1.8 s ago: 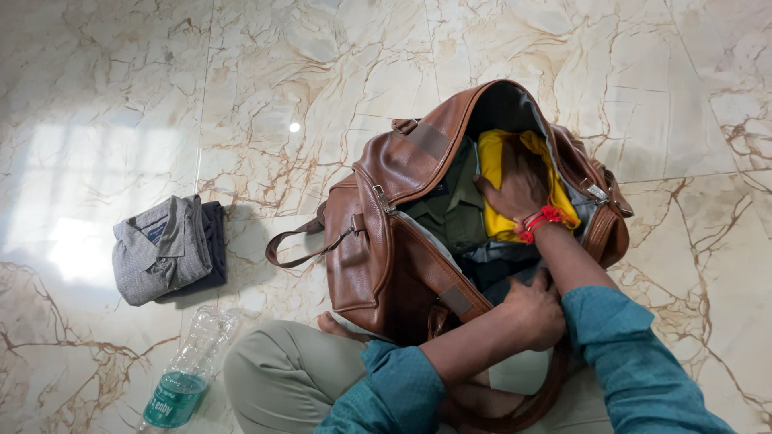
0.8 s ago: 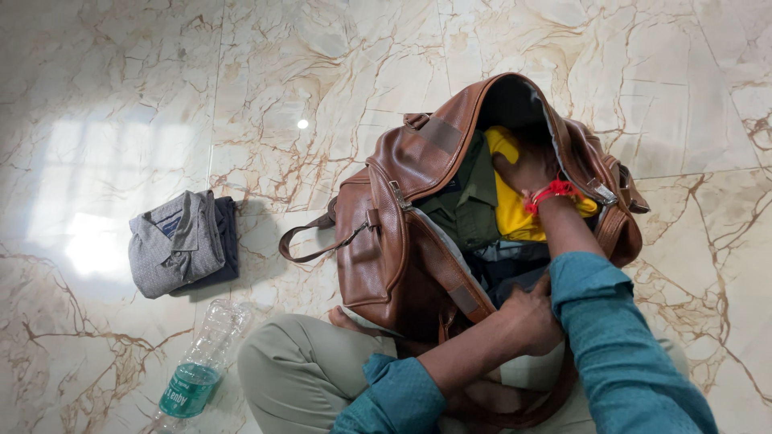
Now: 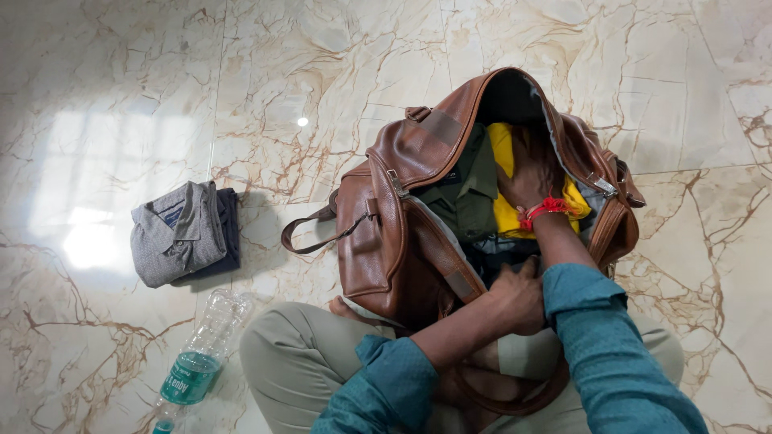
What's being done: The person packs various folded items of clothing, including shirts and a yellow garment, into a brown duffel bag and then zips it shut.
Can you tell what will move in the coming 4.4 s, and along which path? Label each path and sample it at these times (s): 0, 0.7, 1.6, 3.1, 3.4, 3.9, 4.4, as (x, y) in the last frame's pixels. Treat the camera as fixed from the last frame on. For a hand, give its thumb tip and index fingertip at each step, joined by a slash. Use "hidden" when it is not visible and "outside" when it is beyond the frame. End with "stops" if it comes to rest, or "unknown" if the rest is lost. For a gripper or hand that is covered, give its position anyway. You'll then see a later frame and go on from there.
grey patterned folded shirt: (177, 234) (177, 234) (177, 234) (171, 211) (167, 198) (141, 162) (215, 110)
yellow folded garment: (528, 181) (552, 131) (525, 193) (514, 161) stops
left hand: (546, 316)/(556, 283) (478, 229)/(488, 159) (494, 214)/(488, 187) (173, 252)/(164, 235) (144, 235)/(142, 224) (101, 189)/(102, 186) (158, 131)/(163, 126)
right hand: (493, 166)/(515, 128) (489, 184)/(506, 134) (491, 182)/(506, 142) (496, 187)/(507, 153) stops

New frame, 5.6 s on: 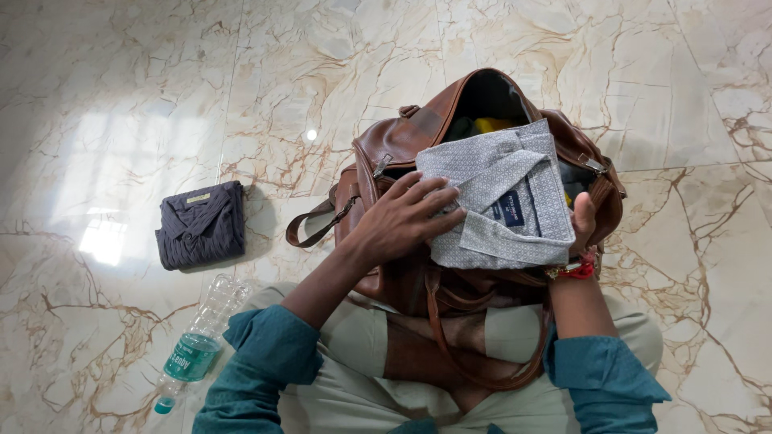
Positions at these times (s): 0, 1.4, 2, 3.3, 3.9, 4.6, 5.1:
grey patterned folded shirt: (501, 197) (531, 189) (508, 194) (450, 173) (438, 169) (429, 149) (429, 152)
left hand: (436, 227)/(463, 212) (415, 202)/(402, 194) (463, 143)/(430, 121) (420, 182)/(398, 184) (401, 155)/(382, 156) (422, 158)/(382, 127) (433, 171)/(411, 153)
right hand: (569, 198)/(535, 180) (572, 215)/(565, 183) (548, 211)/(546, 180) (483, 163)/(497, 132) (469, 160)/(485, 132) (403, 195)/(409, 149) (414, 195)/(419, 152)

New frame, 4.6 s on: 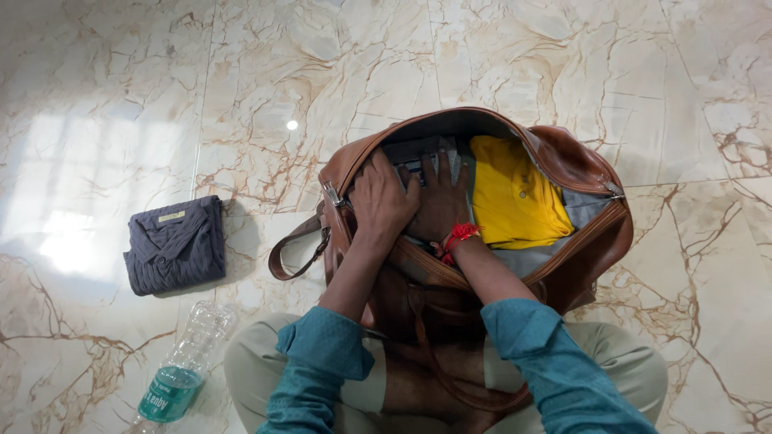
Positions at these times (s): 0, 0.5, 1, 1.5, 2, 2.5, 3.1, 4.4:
grey patterned folded shirt: (422, 169) (422, 170) (420, 172) (407, 188) stops
navy folded shirt: (176, 246) (176, 246) (176, 246) (176, 246) (176, 246) (161, 240) (162, 241) (217, 203)
clear plastic bottle with green label: (183, 371) (183, 371) (183, 371) (183, 371) (203, 332) (208, 352) hidden hidden
left hand: (415, 178)/(371, 144) (427, 190)/(402, 168) (413, 192)/(401, 169) (362, 211)/(352, 192) (206, 286)/(165, 250) (199, 281)/(165, 241) (183, 271)/(178, 262) (202, 220)/(198, 209)
right hand: (395, 214)/(400, 165) (406, 214)/(411, 168) (409, 202)/(420, 168) (403, 211)/(425, 173) (406, 211)/(426, 176) stops

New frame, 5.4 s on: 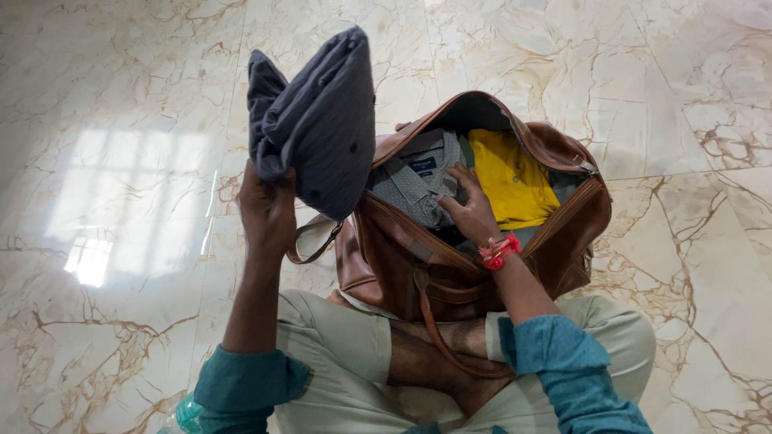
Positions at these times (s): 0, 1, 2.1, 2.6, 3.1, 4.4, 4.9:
navy folded shirt: (316, 123) (475, 213) (482, 174) (479, 184) (503, 179) (509, 178) (498, 192)
left hand: (290, 167)/(284, 150) (433, 202)/(419, 173) (463, 188)/(455, 151) (453, 183)/(424, 150) (465, 217)/(438, 174) (449, 269)/(411, 201) (441, 258)/(420, 202)
right hand: (436, 202)/(442, 173) (470, 201)/(484, 170) (515, 170)/(508, 152) (502, 177)/(500, 162) (529, 163)/(546, 133) (456, 227)/(458, 168) (445, 244)/(457, 193)

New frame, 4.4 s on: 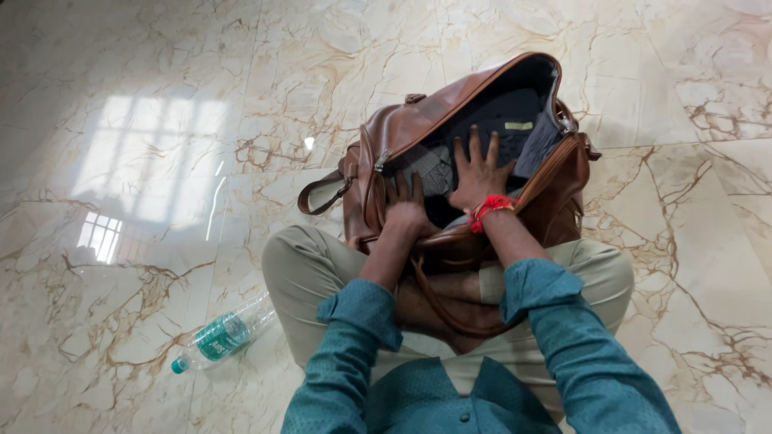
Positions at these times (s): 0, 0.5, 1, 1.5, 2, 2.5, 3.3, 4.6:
navy folded shirt: (504, 142) (494, 154) (495, 150) (515, 136) (520, 135) (527, 139) (534, 140) (520, 145)
left hand: (446, 236)/(412, 173) (438, 226)/(420, 171) (416, 191)/(419, 158) (404, 196)/(404, 165) (397, 186)/(397, 179) (421, 194)/(400, 163) (457, 180)/(436, 145) (511, 151)/(490, 109)
right hand: (453, 197)/(457, 140) (443, 214)/(455, 162) (466, 186)/(456, 151) (493, 167)/(484, 125) (504, 165)/(496, 120) (487, 183)/(477, 131) (465, 152)/(458, 133) (522, 151)/(555, 120)

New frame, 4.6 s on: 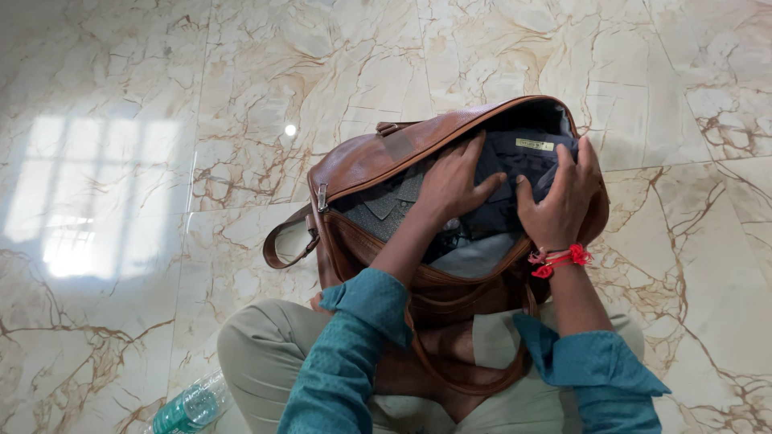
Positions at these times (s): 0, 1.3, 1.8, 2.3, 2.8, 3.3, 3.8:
navy folded shirt: (516, 175) (493, 163) (501, 168) (507, 164) (503, 153) stops
left hand: (506, 178)/(479, 128) (472, 177)/(464, 135) (474, 183)/(471, 153) (448, 211)/(447, 182) (346, 222)/(325, 203) (340, 231)/(329, 201) (331, 243)/(326, 212)
right hand: (519, 177)/(557, 143) (478, 181)/(492, 133) (477, 185)/(477, 148) (483, 186)/(482, 143) (468, 197)/(464, 170) (339, 198)/(325, 182) (348, 201)/(339, 192)

